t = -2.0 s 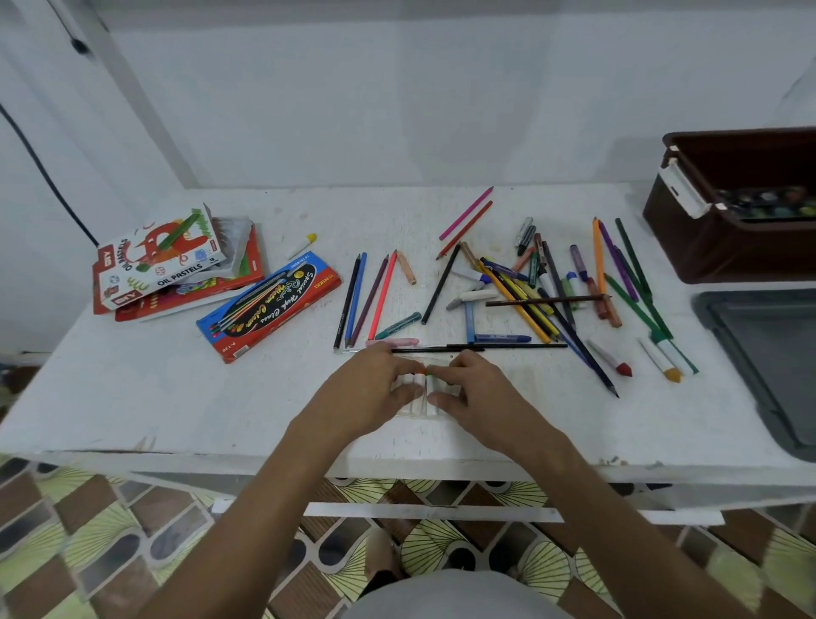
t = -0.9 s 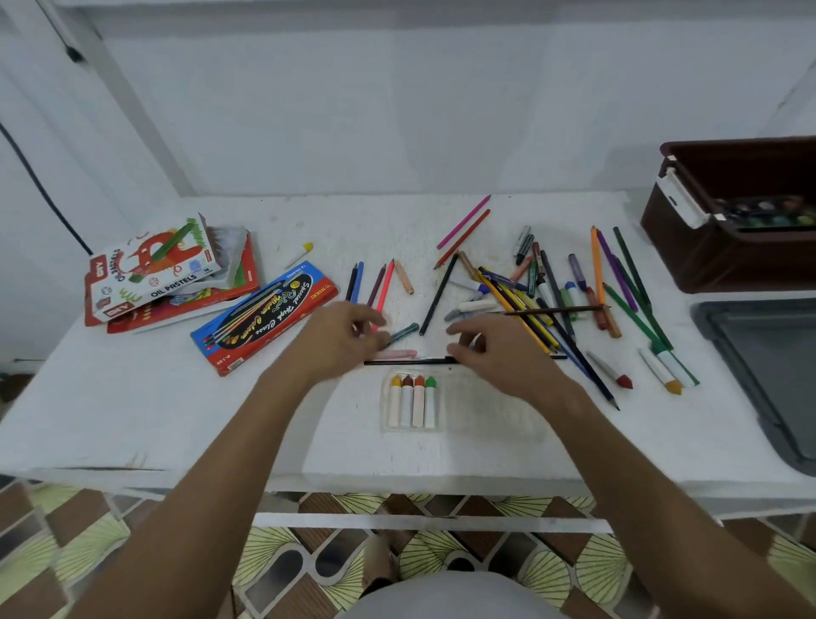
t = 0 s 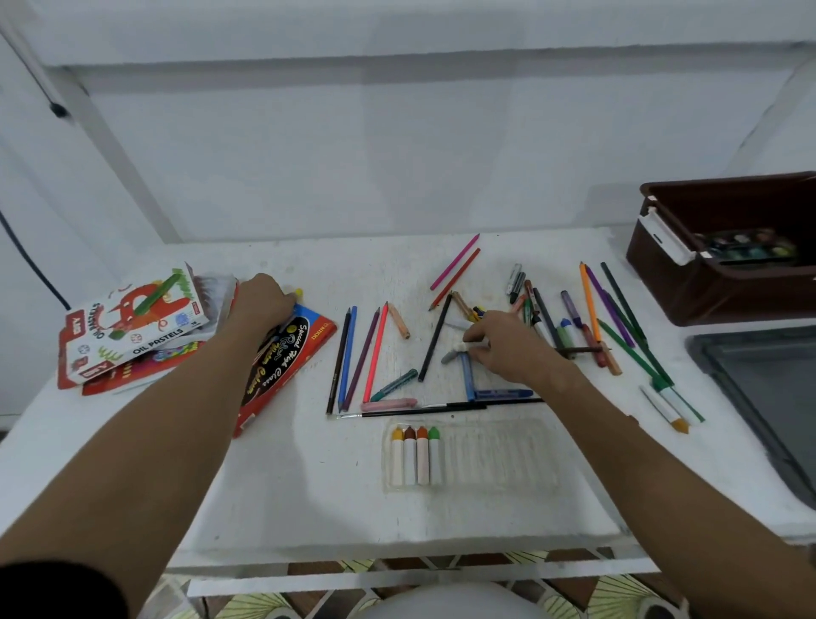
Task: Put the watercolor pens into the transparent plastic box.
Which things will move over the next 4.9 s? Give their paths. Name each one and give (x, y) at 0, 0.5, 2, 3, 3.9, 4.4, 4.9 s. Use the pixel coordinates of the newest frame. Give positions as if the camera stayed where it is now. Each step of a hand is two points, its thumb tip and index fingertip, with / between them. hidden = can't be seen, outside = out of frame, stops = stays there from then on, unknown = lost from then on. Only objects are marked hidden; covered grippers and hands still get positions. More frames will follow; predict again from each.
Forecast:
white watercolor pen with yellow cap: (296, 296) (365, 316) (450, 456) stops
white watercolor pen with white cap: (471, 346) (473, 348) (462, 455) stops
white watercolor pen with blue cap: (466, 326) (466, 326) (466, 326) (466, 326) (471, 327) (473, 350) (464, 429)
white watercolor pen with red cap: (618, 412) (618, 412) (618, 412) (618, 412) (613, 414) (604, 391) (498, 437)
left hand: (293, 295)/(276, 312) (364, 317)/(357, 326) (451, 443)/(452, 418) (455, 441)/(448, 418) (461, 326)/(463, 316) (470, 357)/(465, 343) (470, 437)/(454, 424)
right hand: (469, 343)/(466, 343) (464, 352)/(464, 341) (458, 447)/(447, 412) (463, 452)/(455, 418) (625, 415)/(621, 398) (602, 389)/(598, 372) (492, 430)/(486, 395)

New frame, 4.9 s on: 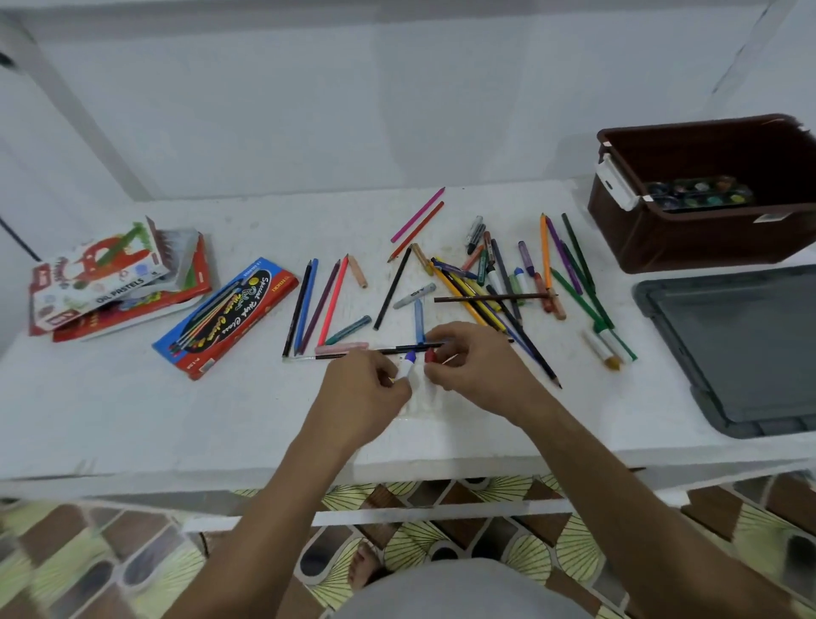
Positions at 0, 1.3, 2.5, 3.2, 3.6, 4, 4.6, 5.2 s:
white watercolor pen with ochre cap: (602, 350) (602, 350) (606, 349) (480, 327) (424, 376) stops
white watercolor pen with dark green cap: (611, 341) (611, 341) (619, 343) (529, 338) (451, 366) (443, 368) (441, 366) (441, 375)
left hand: (407, 372)/(396, 362) (415, 383)/(413, 352) (594, 344)/(605, 334) (487, 329)/(483, 320) (432, 370)/(426, 364) (438, 381)/(438, 375) (444, 381)/(436, 361) (439, 382)/(434, 358)
right hand: (426, 364)/(424, 334) (422, 385)/(415, 359) (619, 347)/(620, 349) (539, 350)/(540, 343) (457, 380)/(464, 375) (443, 380)/(445, 354) (440, 376)/(441, 343) (442, 377)/(439, 359)

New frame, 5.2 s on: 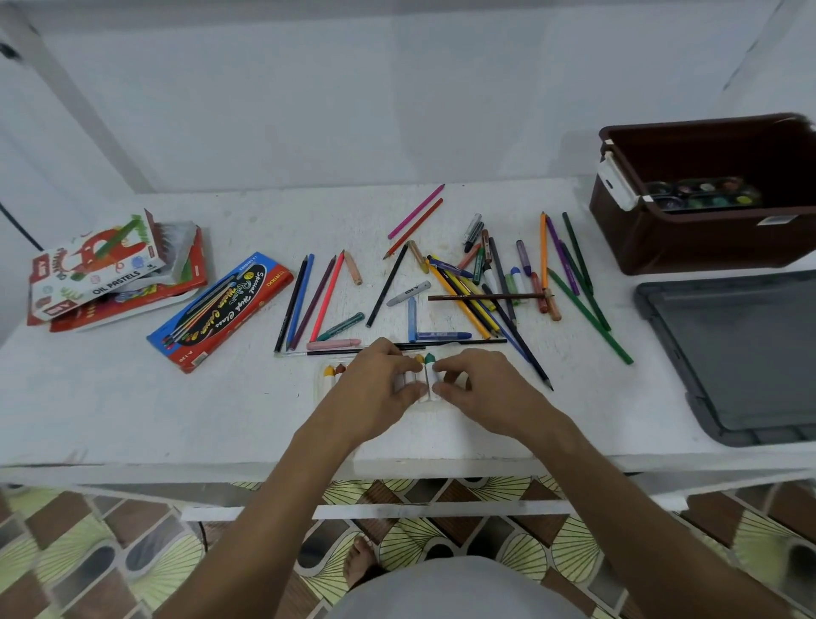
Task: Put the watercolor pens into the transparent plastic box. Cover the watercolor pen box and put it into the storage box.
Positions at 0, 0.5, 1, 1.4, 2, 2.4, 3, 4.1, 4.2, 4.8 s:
blue and red watercolor box: (221, 311) (221, 311) (221, 311) (221, 311) (221, 311) (221, 311) (221, 311) (221, 311) (221, 311) (215, 291)
white watercolor pen with black cap: hidden hidden hidden (489, 268) (486, 254) (442, 327) (443, 374) stops
white watercolor pen with dark blue cap: (522, 283) (522, 283) (522, 283) (515, 275) (513, 261) (466, 331) (455, 374) hidden hidden hidden
left hand: (428, 382)/(424, 357) (433, 387)/(429, 356) (456, 280)/(452, 274) (501, 270)/(480, 273) (502, 260)/(484, 273) (447, 330)/(443, 345) (444, 362)/(435, 355) (305, 354)/(297, 336) (249, 352)/(232, 328) (211, 333)/(178, 298)
right hand: (431, 377)/(430, 358) (436, 382)/(429, 364) (511, 285)/(511, 278) (511, 280)/(527, 289) (518, 268)/(519, 270) (464, 340)/(476, 350) (461, 367)/(458, 351) (350, 345)/(346, 328) (312, 333)/(304, 317) (238, 307)/(233, 281)

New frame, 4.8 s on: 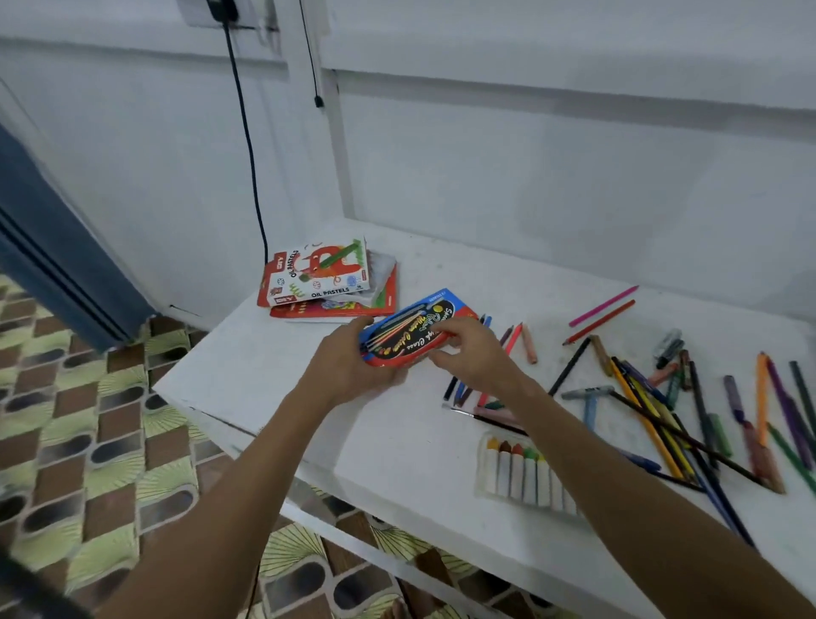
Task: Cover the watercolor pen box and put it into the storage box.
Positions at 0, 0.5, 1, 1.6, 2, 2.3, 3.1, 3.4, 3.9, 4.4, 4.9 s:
clear plastic watercolor tray: (535, 479) (535, 479) (535, 479) (535, 479) (535, 479) (552, 481) (565, 446) (565, 449) (551, 459) (550, 467) (542, 468)
blue and red watercolor box: (414, 329) (622, 347) (671, 418) (617, 450) (661, 448) (720, 500) (735, 509) (735, 505) (730, 518) (725, 526) (720, 537)
white watercolor pen with yellow cap: (543, 481) (543, 481) (543, 481) (543, 481) (543, 481) hidden hidden hidden (538, 448) (532, 451) (526, 455)
white watercolor pen with white cap: (557, 488) (557, 488) (557, 488) (557, 488) (557, 488) (553, 482) (563, 450) (564, 453) (549, 457) (541, 458) (538, 464)
white watercolor pen with blue cap: (561, 486) (561, 486) (561, 486) (561, 486) (561, 486) (560, 481) (568, 448) (570, 453) (553, 461) (546, 462) (543, 468)
white watercolor pen with red cap: (582, 495) (582, 495) (582, 495) (582, 495) (582, 495) (581, 488) (591, 455) (593, 458) (577, 469) (567, 471) (564, 477)
white watercolor pen with ochre cap: (593, 498) (593, 498) (593, 498) (593, 498) (593, 498) (591, 491) (602, 455) (604, 460) (587, 472) (577, 476) (575, 482)
white watercolor pen with dark green cap: (605, 501) (605, 501) (605, 501) (605, 501) (605, 501) (603, 494) (615, 456) (617, 461) (600, 474) (590, 483) (589, 486)
white watercolor pen with black cap: (623, 509) (623, 509) (623, 509) (623, 509) (623, 509) (622, 501) (633, 459) (637, 466) (620, 479) (608, 490) (607, 494)
white watercolor pen with dark blue cap: hidden (635, 506) (635, 506) (635, 506) (635, 506) (635, 519) (646, 456) (648, 459) (633, 481) (621, 496) (621, 498)
left hand: (406, 368)/(386, 327) (618, 409)/(591, 361) (587, 445)/(643, 351) (559, 454)/(577, 365) (591, 483)/(573, 388) (585, 528)/(587, 438) (602, 497)/(595, 430) (601, 503)/(605, 433) (574, 503)/(591, 436) (565, 499)/(590, 428) (565, 511)/(580, 444)
right hand: (432, 351)/(431, 325) (613, 361)/(609, 354) (701, 414)/(677, 420) (623, 440)/(607, 410) (680, 516)/(683, 410) (756, 577)/(733, 450) (760, 588)/(747, 461) (762, 581)/(745, 454) (771, 592)/(734, 463) (769, 596)/(731, 467) (755, 610)/(719, 481)

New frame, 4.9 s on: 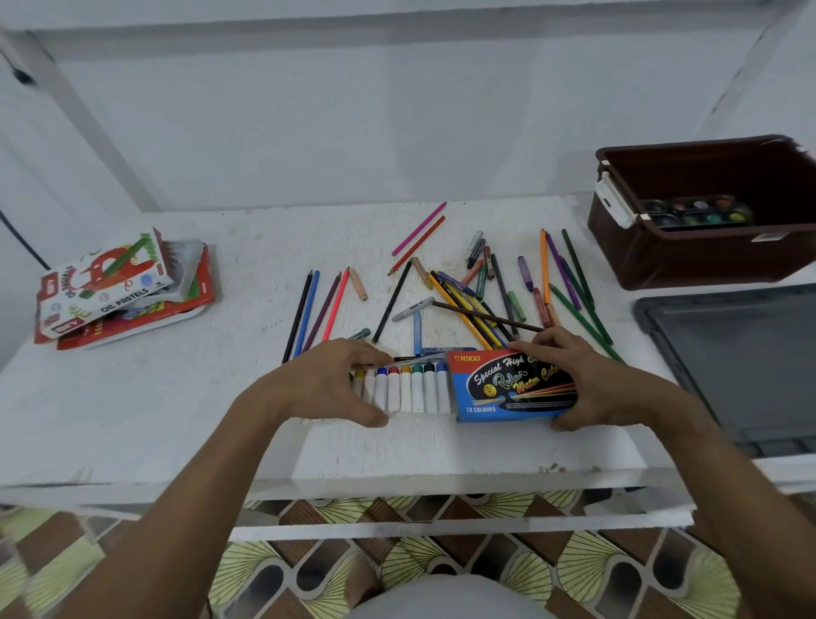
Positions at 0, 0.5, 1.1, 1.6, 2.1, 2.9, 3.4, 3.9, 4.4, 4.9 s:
clear plastic watercolor tray: (399, 389) (399, 400) (410, 413) (383, 414) (385, 409) hidden hidden hidden hidden hidden
blue and red watercolor box: (518, 384) (513, 393) (499, 404) (496, 404) (472, 403) (475, 387) (581, 221) (779, 157) (724, 225) (717, 234)
white watercolor pen with yellow cap: (358, 384) (362, 400) (378, 407) (390, 413) hidden hidden hidden hidden hidden hidden
white watercolor pen with white cap: (370, 388) (373, 402) (397, 412) (401, 413) hidden hidden hidden hidden hidden hidden
white watercolor pen with blue cap: (381, 389) (386, 402) (408, 411) (414, 411) hidden hidden hidden hidden hidden hidden
white watercolor pen with red cap: (393, 389) (398, 400) (421, 410) hidden hidden hidden hidden hidden hidden hidden
left hand: (390, 417)/(400, 356) (404, 430)/(398, 365) (423, 439)/(425, 371) (377, 446)/(369, 370) (401, 436)/(379, 359) (400, 410)/(410, 380) (493, 234)/(490, 208) (693, 174)/(678, 157) (672, 229)/(653, 226) (656, 235)/(642, 221)
right hand: (546, 426)/(508, 342) (540, 436)/(506, 351) (522, 443)/(490, 358) (510, 445)/(490, 360) (488, 442)/(495, 349) (501, 426)/(537, 362) (654, 240)/(676, 206) outside (763, 229)/(756, 213) (753, 241)/(751, 225)

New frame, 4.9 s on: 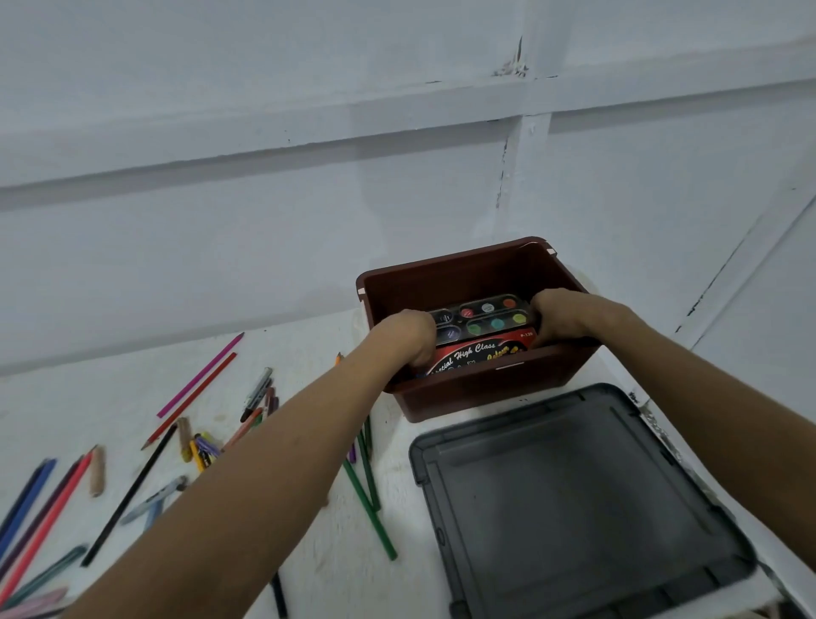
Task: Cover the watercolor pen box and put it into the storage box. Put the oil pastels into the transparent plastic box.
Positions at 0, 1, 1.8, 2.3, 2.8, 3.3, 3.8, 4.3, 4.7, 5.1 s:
blue and red watercolor box: (479, 354) (417, 373) hidden hidden hidden hidden hidden hidden hidden hidden
translucent white oil pastel tray: outside outside outside outside outside (1, 461) outside outside outside outside
blue oil pastel: (168, 564) (168, 564) (168, 564) (168, 564) (168, 564) (168, 564) (168, 564) (168, 564) (168, 564) (175, 527)
left hand: (424, 361)/(418, 340) (284, 333)/(281, 317) outside outside outside outside outside outside outside outside/(5, 572)
right hand: (524, 350)/(527, 329) (316, 330)/(315, 320) outside outside (5, 433)/(15, 433) (7, 490)/(54, 464) outside/(79, 609) outside outside (170, 535)/(181, 507)

